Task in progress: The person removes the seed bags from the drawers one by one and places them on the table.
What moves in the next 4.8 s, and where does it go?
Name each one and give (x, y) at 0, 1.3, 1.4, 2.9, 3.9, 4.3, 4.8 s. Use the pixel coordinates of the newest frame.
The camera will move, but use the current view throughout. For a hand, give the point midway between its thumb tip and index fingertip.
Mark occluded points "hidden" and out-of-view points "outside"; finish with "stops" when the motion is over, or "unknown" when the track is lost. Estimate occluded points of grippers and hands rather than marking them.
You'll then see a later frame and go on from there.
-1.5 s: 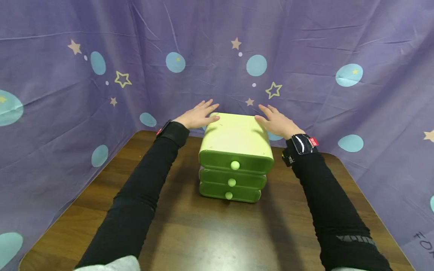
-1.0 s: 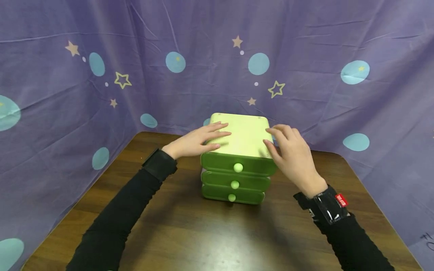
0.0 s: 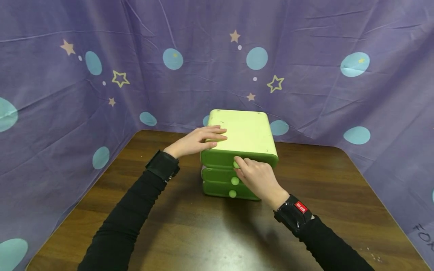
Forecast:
green plastic drawer with round knob: (238, 160) (242, 187) (241, 189) (254, 198) (251, 201) stops
right hand: (241, 166) (242, 202) (242, 206) (246, 239) (240, 222) (256, 177) (258, 174)

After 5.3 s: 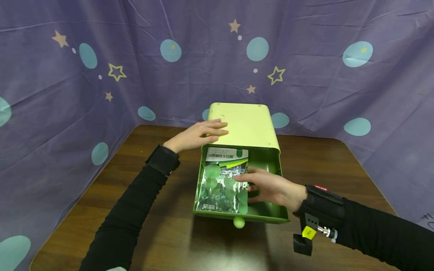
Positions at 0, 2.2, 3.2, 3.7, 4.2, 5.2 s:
green gourd seed packet: (223, 181) (287, 180) (315, 175) (304, 185) (297, 191) (300, 190)
right hand: (248, 174) (305, 176) (332, 179) unknown

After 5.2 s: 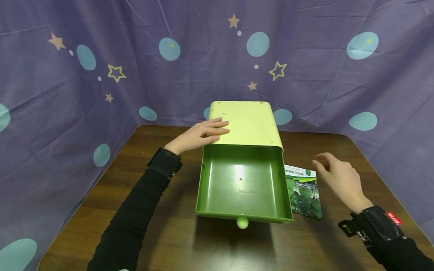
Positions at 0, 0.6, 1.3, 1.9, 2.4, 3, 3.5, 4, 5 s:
green plastic drawer with round knob: (243, 186) (243, 186) (243, 186) (243, 185) (246, 174) (244, 156) (243, 150) stops
right hand: (320, 163) (259, 229) (250, 230) (250, 226) (248, 196) (247, 166) (244, 162) (240, 177) (244, 183)

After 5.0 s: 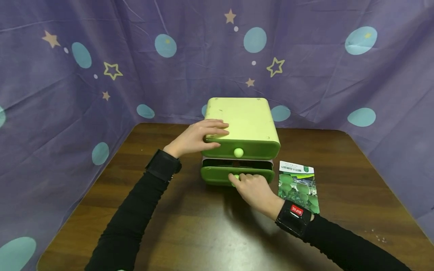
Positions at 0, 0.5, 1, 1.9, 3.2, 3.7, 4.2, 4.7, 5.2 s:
green plastic drawer with round knob: (237, 172) (238, 188) (240, 204) (263, 199) (265, 199) (259, 213) stops
orange marigold seed packet: hidden (238, 181) (238, 181) (238, 181) (238, 181) (238, 181) (238, 181) (238, 194) (230, 196)
right hand: (241, 180) (244, 198) (248, 217) (250, 231) (242, 238) (250, 200) (254, 182) (258, 181) (245, 185)

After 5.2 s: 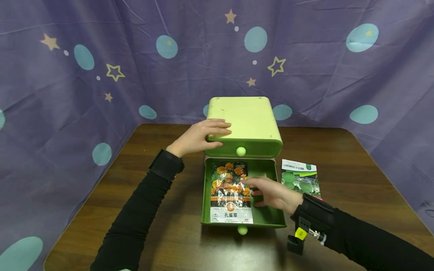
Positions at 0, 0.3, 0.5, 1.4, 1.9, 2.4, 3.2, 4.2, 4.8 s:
orange marigold seed packet: (231, 192) (229, 191) (229, 190) (235, 186) (239, 192) (249, 209) (278, 203) hidden hidden
right hand: (247, 184) (247, 183) (246, 183) (254, 178) (263, 185) (277, 199) (302, 196) unknown

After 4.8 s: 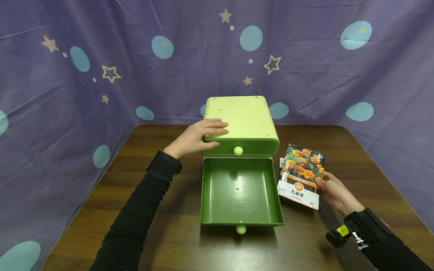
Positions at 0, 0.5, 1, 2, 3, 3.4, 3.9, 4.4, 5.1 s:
green plastic drawer with round knob: (241, 193) (241, 193) (241, 193) (241, 193) (241, 193) (241, 193) (240, 188) (238, 169) (238, 163)

